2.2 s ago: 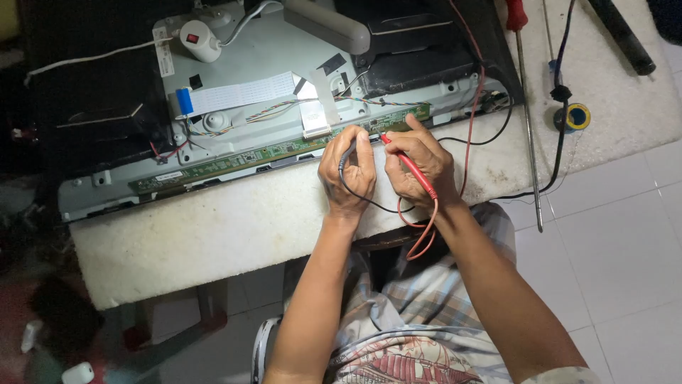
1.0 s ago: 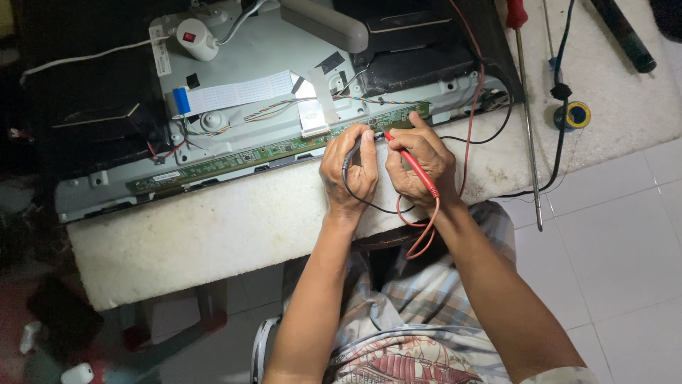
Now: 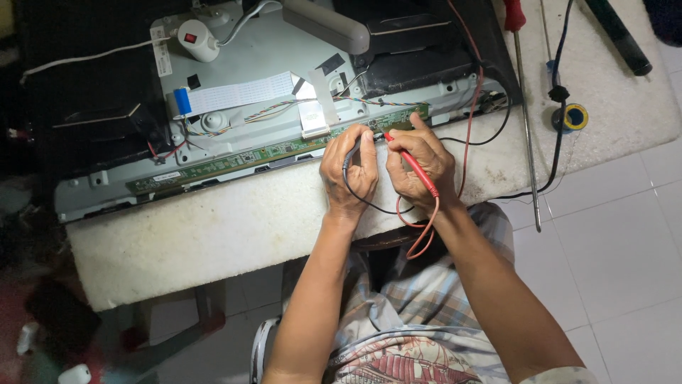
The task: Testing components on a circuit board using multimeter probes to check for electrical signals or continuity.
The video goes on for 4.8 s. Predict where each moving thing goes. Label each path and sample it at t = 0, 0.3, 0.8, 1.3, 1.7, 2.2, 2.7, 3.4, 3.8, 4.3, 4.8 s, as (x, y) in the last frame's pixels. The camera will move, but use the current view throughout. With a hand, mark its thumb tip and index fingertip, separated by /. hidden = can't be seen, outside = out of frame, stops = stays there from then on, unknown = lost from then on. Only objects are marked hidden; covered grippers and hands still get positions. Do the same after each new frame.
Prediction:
red multimeter probe: (412, 163) (427, 157) (439, 149) (440, 141) stops
black multimeter probe: (353, 150) (357, 151) (366, 167) stops
left hand: (369, 132)/(370, 131) (373, 141)/(366, 137) (375, 164)/(374, 152) (377, 158)/(375, 141) stops
right hand: (391, 148)/(391, 149) (402, 140)/(407, 142) (407, 135)/(416, 134) stops

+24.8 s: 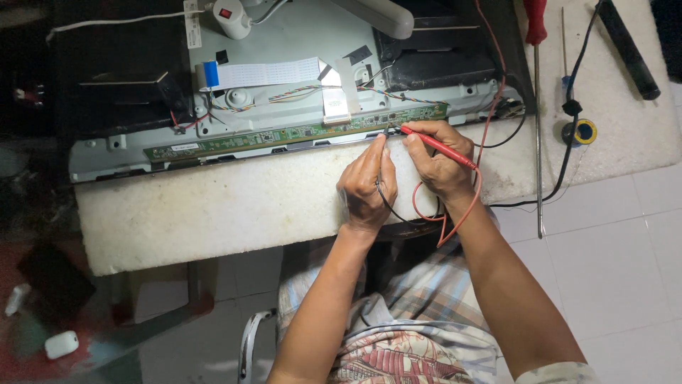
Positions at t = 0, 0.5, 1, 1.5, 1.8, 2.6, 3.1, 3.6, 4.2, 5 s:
red multimeter probe: (439, 147) (439, 146) (439, 147) (439, 146) (439, 146) (439, 146) (439, 146) (446, 146) (443, 140) (409, 144)
right hand: (409, 133)/(408, 123) (411, 133)/(409, 123) (409, 133)/(409, 122) (411, 133)/(411, 122) (412, 133)/(411, 122) (411, 132)/(411, 121) (410, 132)/(411, 122) (427, 120)/(426, 110) (421, 127)/(425, 105) (387, 146)/(384, 122)

